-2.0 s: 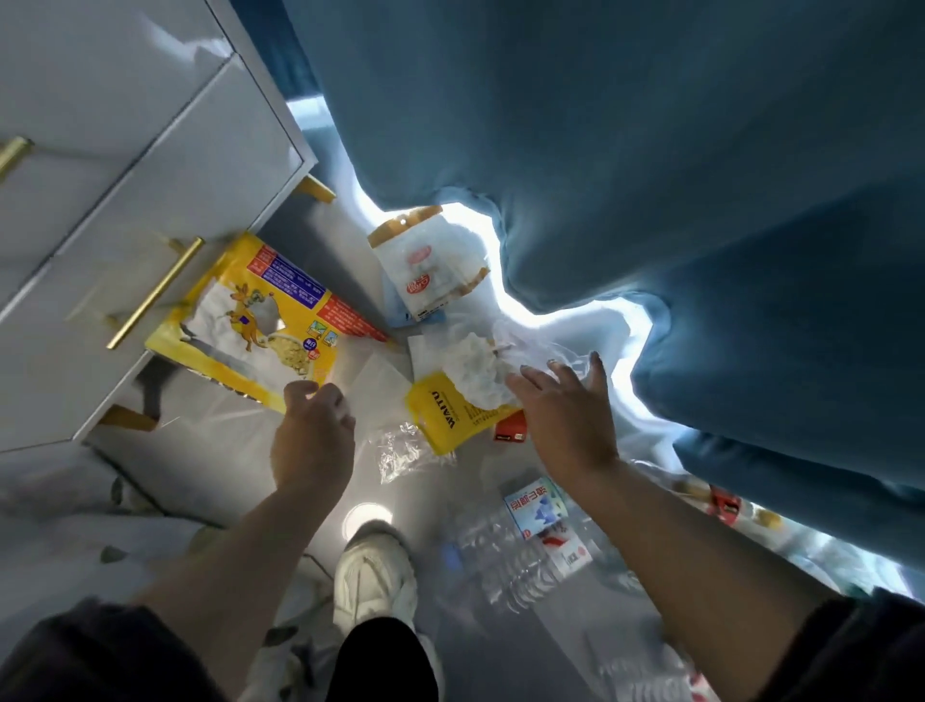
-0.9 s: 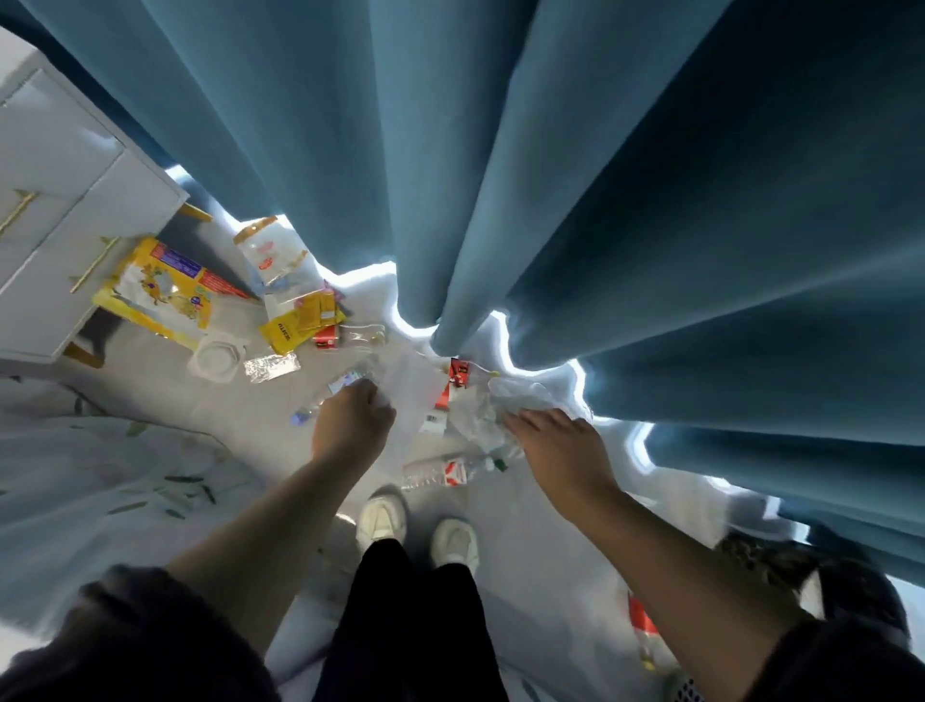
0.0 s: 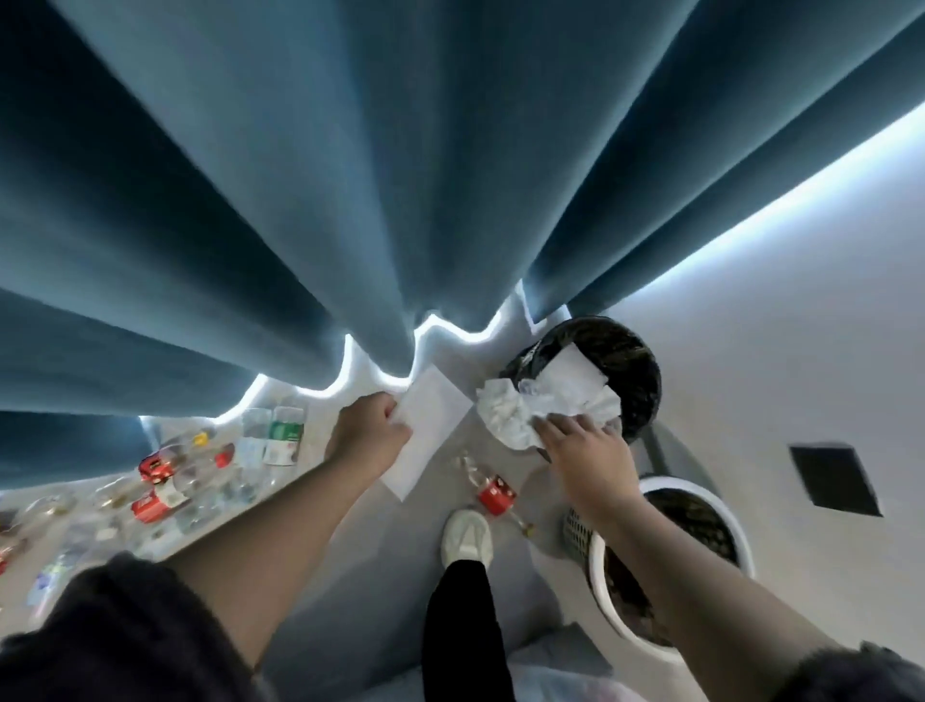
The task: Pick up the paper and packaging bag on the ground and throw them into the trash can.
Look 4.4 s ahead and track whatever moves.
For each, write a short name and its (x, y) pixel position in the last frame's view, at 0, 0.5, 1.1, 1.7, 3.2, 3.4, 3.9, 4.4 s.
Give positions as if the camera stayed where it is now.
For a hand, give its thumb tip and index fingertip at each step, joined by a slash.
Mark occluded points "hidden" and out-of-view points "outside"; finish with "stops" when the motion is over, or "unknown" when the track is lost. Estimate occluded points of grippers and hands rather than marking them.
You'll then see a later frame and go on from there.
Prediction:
flat white paper sheet: (425, 428) (586, 388) (556, 391) (556, 391) hidden hidden hidden hidden
crumpled white tissue with clear plastic wrapper: (532, 410) (659, 384) (586, 373) stops
left hand: (404, 428)/(390, 429) (582, 386)/(579, 377) (539, 398)/(551, 353) (531, 400)/(532, 344) outside outside outside outside
right hand: (552, 446)/(532, 404) (679, 420)/(668, 397) (584, 405)/(585, 375) (570, 401)/(586, 372) outside outside outside outside

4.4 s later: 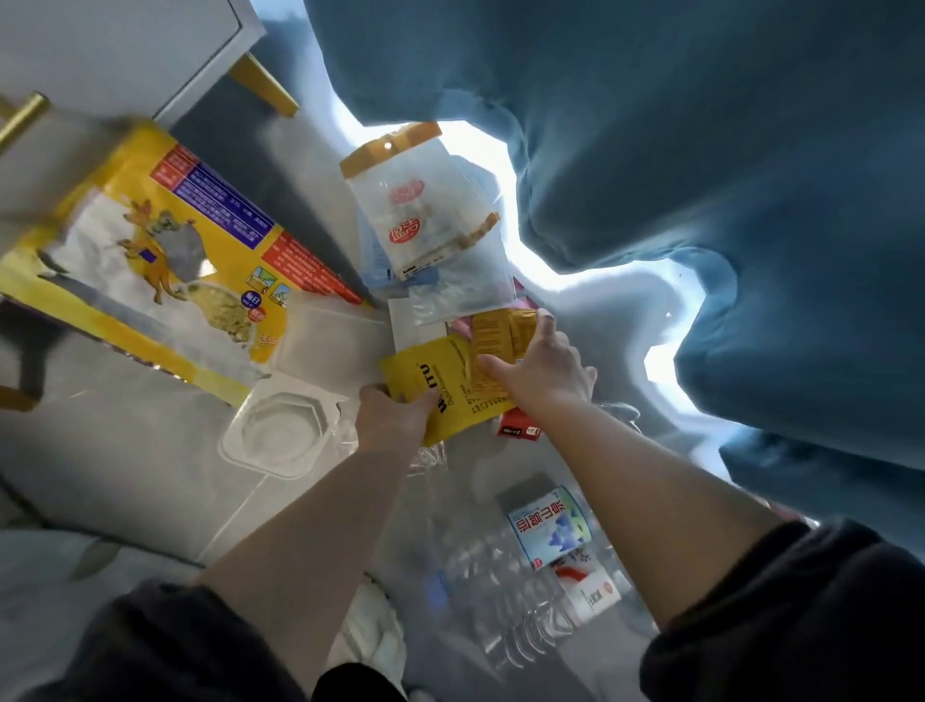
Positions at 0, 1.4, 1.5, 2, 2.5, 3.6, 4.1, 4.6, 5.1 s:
yellow WAITU packaging bag: (448, 385) (635, 687) outside hidden hidden outside outside stops
small orange-yellow sachet: (502, 344) (914, 654) outside hidden hidden outside outside outside outside
left hand: (438, 389)/(392, 389) outside outside unknown
right hand: (481, 351)/(540, 314) outside outside unknown

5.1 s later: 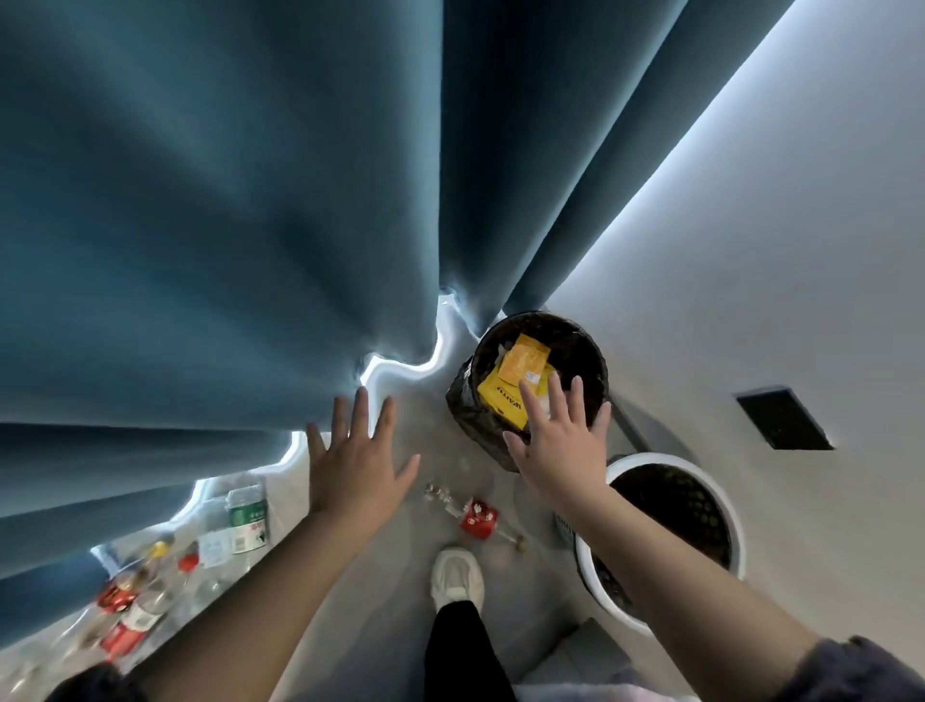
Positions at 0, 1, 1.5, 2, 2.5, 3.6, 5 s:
left hand: (417, 448)/(387, 393) outside outside outside outside outside outside
right hand: (505, 425)/(525, 373) outside outside outside outside outside outside

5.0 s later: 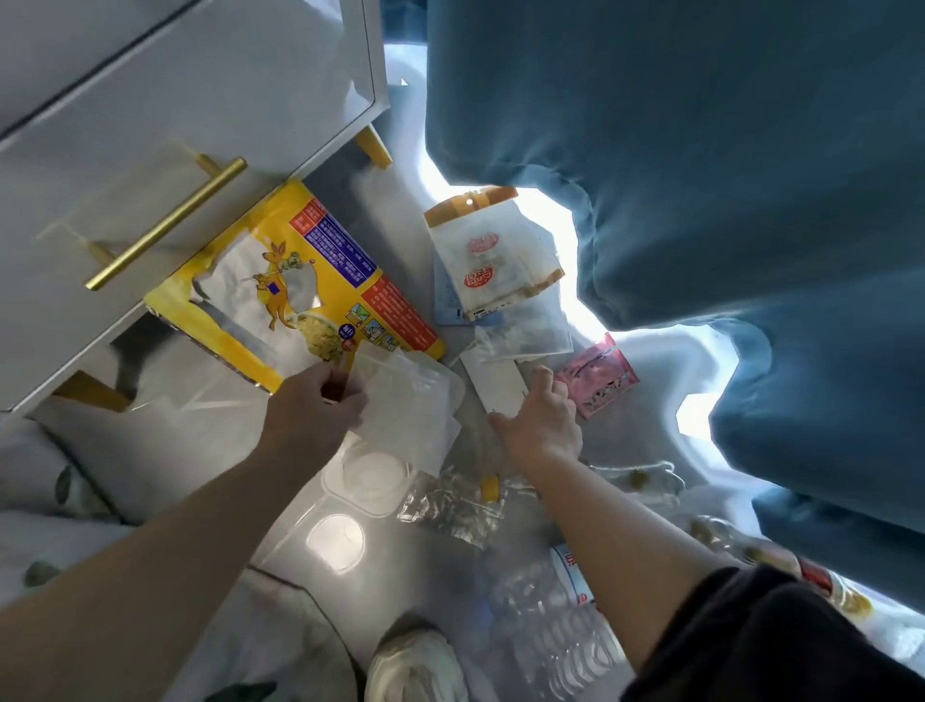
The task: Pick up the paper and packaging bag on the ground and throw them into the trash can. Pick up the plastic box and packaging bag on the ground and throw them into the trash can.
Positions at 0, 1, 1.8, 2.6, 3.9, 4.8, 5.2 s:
large translucent plastic bag: (405, 405) (433, 455) outside outside outside stops
small white paper card: (496, 382) (616, 482) outside outside outside stops
left hand: (361, 396)/(359, 396) (395, 495)/(385, 494) unknown
right hand: (491, 412)/(533, 374) (648, 520)/(634, 517) unknown

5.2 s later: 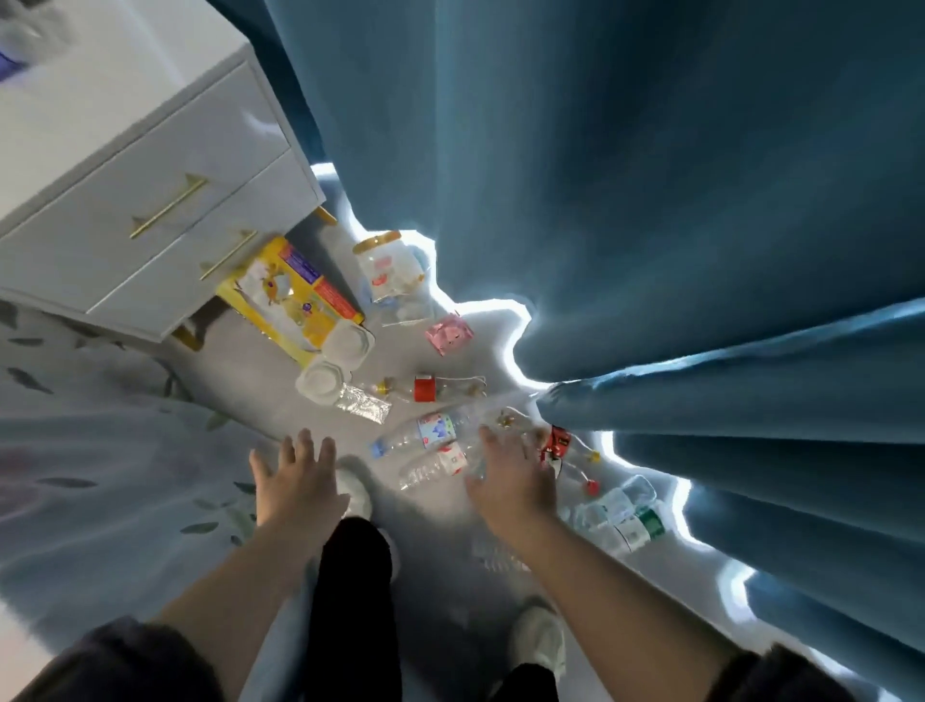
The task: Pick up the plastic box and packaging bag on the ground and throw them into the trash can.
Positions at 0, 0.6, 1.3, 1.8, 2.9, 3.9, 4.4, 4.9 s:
small shiny clear wrapper: (363, 404) (363, 404) (365, 409) (365, 419) (657, 632) outside outside outside
small pink wrapper: (448, 334) (448, 334) (448, 350) (480, 373) (744, 617) outside outside outside
left hand: (349, 485)/(329, 431) (347, 412)/(351, 375) (345, 409)/(346, 401) (356, 402)/(350, 405) (657, 626)/(644, 636) outside outside outside
right hand: (467, 469)/(485, 421) (436, 358)/(445, 327) (441, 347)/(448, 344) (470, 363)/(478, 364) (788, 637)/(784, 636) outside outside outside

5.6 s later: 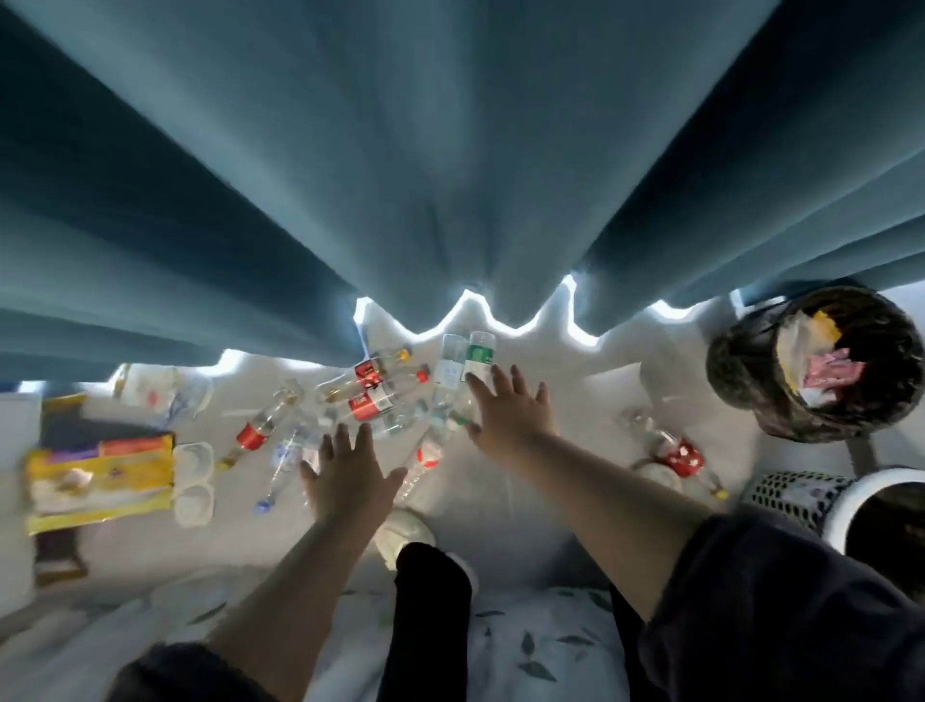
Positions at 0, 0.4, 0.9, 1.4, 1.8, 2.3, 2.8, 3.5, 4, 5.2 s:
white hinged plastic box: (194, 483) (194, 483) (194, 483) (194, 483) (194, 483) (192, 482) (171, 485) (118, 496) (221, 455) (806, 372)
clear rectangular zip bag: (188, 401) (188, 401) (188, 401) (188, 401) (188, 401) (207, 398) (202, 407) (217, 423) (340, 382) outside
left hand: (407, 458)/(365, 415) (198, 537)/(152, 507) (85, 578)/(48, 573) (95, 525)/(68, 534) (179, 509)/(143, 517) (212, 496)/(172, 511) (196, 501)/(160, 514) (163, 511)/(111, 540) (259, 481)/(193, 502) (832, 412)/(763, 365)
right hand: (466, 418)/(469, 367) (286, 471)/(282, 414) (147, 496)/(138, 450) (133, 458)/(136, 424) (183, 433)/(187, 403) (203, 397)/(224, 375) (218, 413)/(217, 408) (242, 426)/(241, 421) (367, 417)/(368, 416) outside

